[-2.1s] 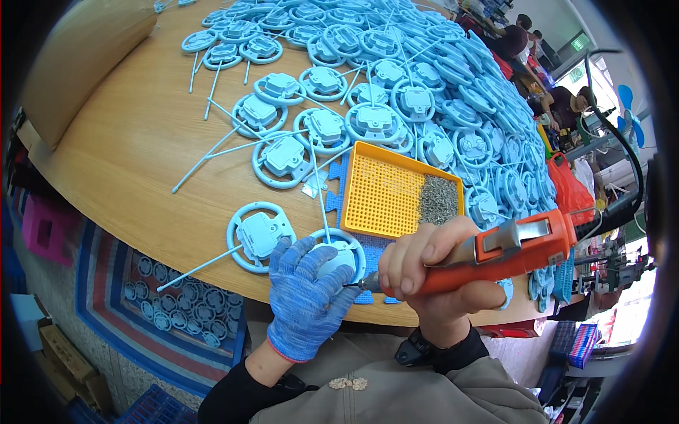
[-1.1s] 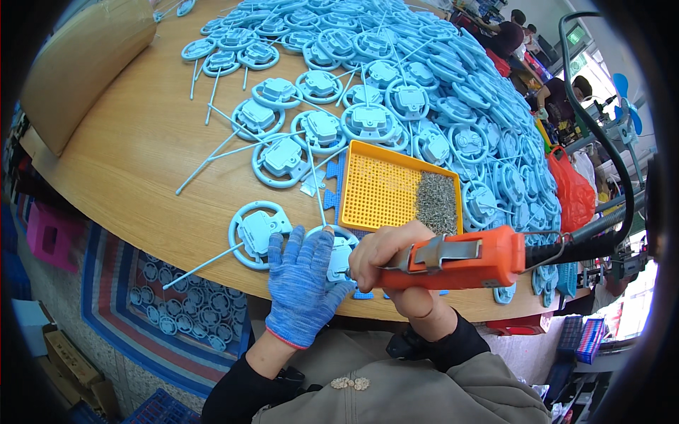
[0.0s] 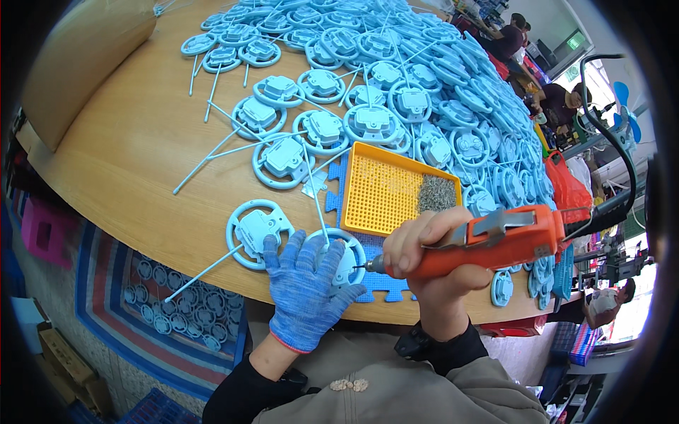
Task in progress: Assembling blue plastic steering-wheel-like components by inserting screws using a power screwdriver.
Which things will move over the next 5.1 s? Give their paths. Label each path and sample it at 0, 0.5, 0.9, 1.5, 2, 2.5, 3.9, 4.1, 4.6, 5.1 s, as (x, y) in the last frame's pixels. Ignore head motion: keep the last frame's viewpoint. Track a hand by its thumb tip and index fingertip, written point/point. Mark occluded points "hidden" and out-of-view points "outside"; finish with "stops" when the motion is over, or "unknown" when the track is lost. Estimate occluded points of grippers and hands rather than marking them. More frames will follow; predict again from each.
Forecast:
orange power screwdriver: (483, 246) (486, 176) (443, 146) (499, 174) (456, 279) (457, 283) (487, 194) (489, 196) (498, 199) (512, 218)
blue toy steering wheel with antenna: (260, 233) (260, 233) (259, 241) (248, 254) (248, 254) (248, 254) hidden hidden hidden hidden
blue toy steering wheel with antenna: (282, 160) (282, 160) (282, 160) (282, 160) (282, 160) (282, 160) (282, 160) (286, 158) (298, 211) (297, 228)
left hand: (356, 283)/(338, 246) (367, 233)/(362, 205) (297, 256)/(291, 219) (350, 283)/(337, 232) (349, 279)/(339, 234) (351, 281)/(339, 232) (260, 246)/(261, 191) (286, 192)/(301, 144) (289, 251)/(301, 203) (293, 250)/(310, 201)
right hand: (497, 288)/(426, 232) (495, 191)/(445, 156) (422, 150)/(397, 137) (501, 192)/(452, 154) (423, 320)/(383, 269) (423, 323)/(391, 272) (480, 212)/(442, 185) (483, 222)/(444, 187) (490, 227)/(448, 190) (521, 243)/(469, 206)

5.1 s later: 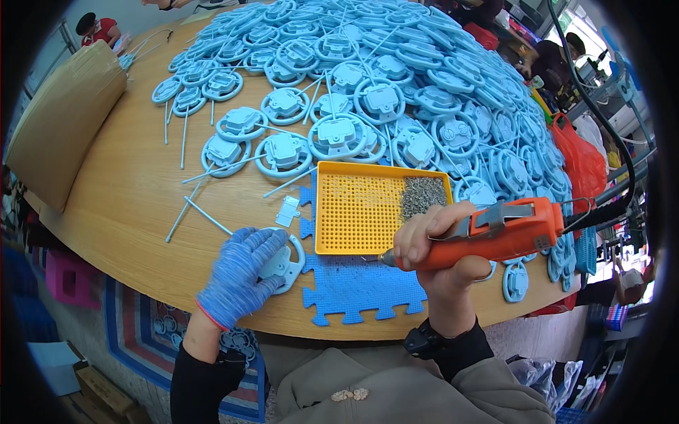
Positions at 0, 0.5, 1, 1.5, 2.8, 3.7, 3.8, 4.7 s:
orange power screwdriver: (486, 236) (497, 261) (510, 298) (468, 304) (461, 180) (425, 153) (426, 156) (429, 284)
blue toy steering wheel with antenna: (272, 261) (336, 291) (337, 292) (338, 292) hidden hidden hidden hidden
blue toy steering wheel with antenna: (283, 154) (283, 154) (283, 154) (283, 154) (283, 154) (279, 279) (306, 292) (331, 288)
left hand: (275, 280)/(280, 233) (357, 302)/(344, 265) (359, 307)/(358, 289) (351, 309)/(338, 268) (272, 182)/(260, 130) (284, 295)/(266, 237) (314, 314)/(305, 258) (353, 302)/(335, 250)
right hand: (495, 272)/(433, 223) (514, 305)/(440, 253) (520, 342)/(443, 288) (439, 359)/(392, 295) (451, 198)/(416, 167) (399, 172)/(377, 152) (400, 173)/(380, 153) (378, 333)/(359, 289)

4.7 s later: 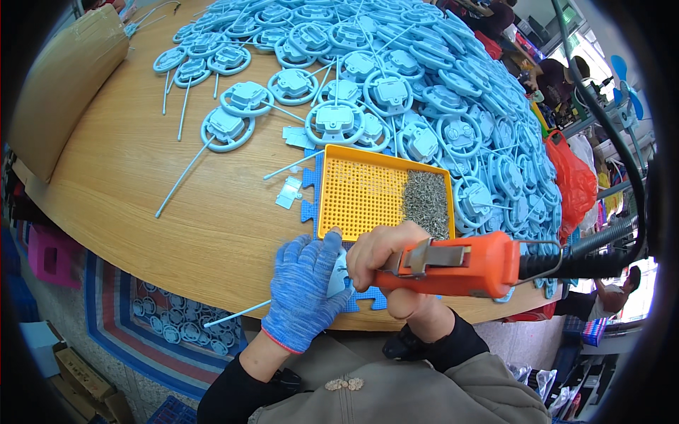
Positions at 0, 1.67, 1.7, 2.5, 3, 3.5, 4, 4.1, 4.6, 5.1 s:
orange power screwdriver: (446, 267) (457, 158) (455, 157) (507, 253) (492, 255) (458, 254) (462, 225) (487, 203) (470, 179) (476, 156)
blue toy steering wheel with antenna: (327, 275) (212, 274) (212, 274) (212, 274) (212, 274) (212, 274) (212, 274) (212, 274) hidden hidden
blue toy steering wheel with antenna: (247, 99) (175, 122) (167, 130) (355, 268) (355, 276) (354, 277) (346, 277) (309, 271) (184, 320) hidden
left hand: (349, 289)/(335, 235) (167, 131)/(173, 111) (152, 140)/(156, 121) (358, 311)/(355, 285) (370, 291)/(334, 242) (369, 289)/(334, 244) (366, 282)/(330, 229) (329, 283)/(285, 229) (190, 332)/(142, 294) (196, 184)/(180, 143)
right hand: (399, 313)/(371, 272) (424, 160)/(415, 153) (421, 159)/(415, 153) (521, 315)/(451, 236) (480, 317)/(423, 243) (424, 302)/(391, 244) (448, 264)/(400, 220) (480, 237)/(429, 193) (460, 192)/(429, 165) (465, 169)/(431, 144)

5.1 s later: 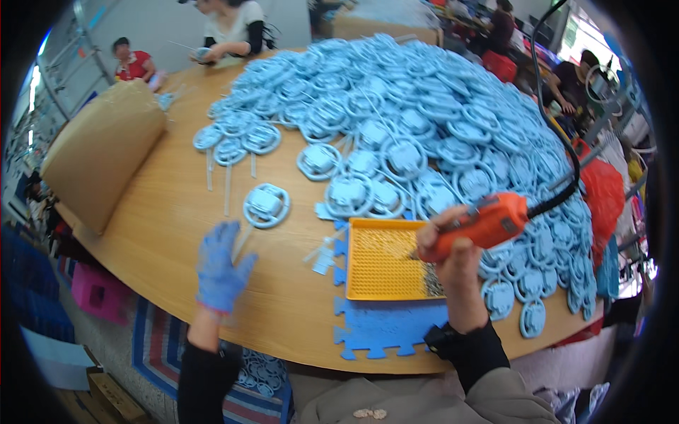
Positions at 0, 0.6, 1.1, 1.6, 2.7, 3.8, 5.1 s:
orange power screwdriver: (477, 227) (450, 215) (447, 220) (467, 264) (467, 222) (478, 243) (477, 280)
blue toy steering wheel with antenna: (266, 206) (268, 215) (359, 338) (367, 332) (358, 314) hidden (369, 331)
left hand: (252, 257)/(235, 224) (275, 220)/(259, 191) (374, 354)/(371, 322) (380, 345)/(377, 312) (375, 346)/(356, 319) (373, 350)/(356, 320) (376, 339)/(360, 307)
right hand: (462, 245)/(441, 218) (422, 228)/(413, 208) (428, 230)/(426, 213) (460, 292)/(430, 260) (456, 243)/(434, 221) (463, 265)/(458, 217) (463, 311)/(438, 276)

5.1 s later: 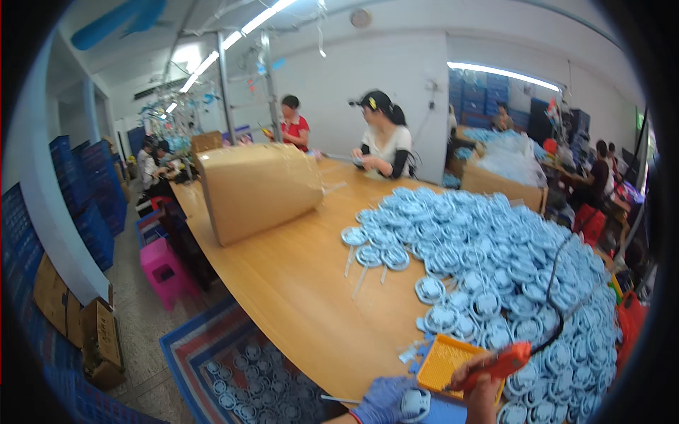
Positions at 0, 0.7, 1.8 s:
orange power screwdriver: (496, 366) (483, 301) (509, 309)
left hand: (417, 408)/(417, 383) (470, 359)/(484, 329) (434, 361)/(435, 328)
right hand: (484, 377)/(476, 363) (459, 302)/(469, 296) (497, 300)/(490, 304)

